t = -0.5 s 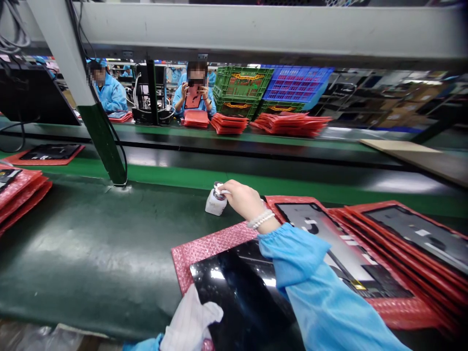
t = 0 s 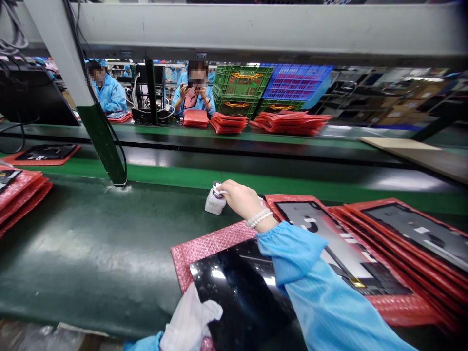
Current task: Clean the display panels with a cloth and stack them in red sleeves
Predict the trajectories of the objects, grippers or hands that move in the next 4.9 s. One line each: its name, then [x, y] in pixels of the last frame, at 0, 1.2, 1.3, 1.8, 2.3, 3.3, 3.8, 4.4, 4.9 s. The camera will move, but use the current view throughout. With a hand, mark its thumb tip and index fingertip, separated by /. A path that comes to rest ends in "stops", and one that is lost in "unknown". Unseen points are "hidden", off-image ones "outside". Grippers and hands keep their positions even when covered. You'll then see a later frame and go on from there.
right hand: [224, 191]/[218, 191] [224, 193]/[219, 194] [224, 192]/[219, 194] [223, 191]/[219, 193] [211, 196]/[216, 187] [214, 193]/[215, 191] [215, 193]/[215, 190] [215, 193]/[215, 190] [219, 192]/[217, 185]

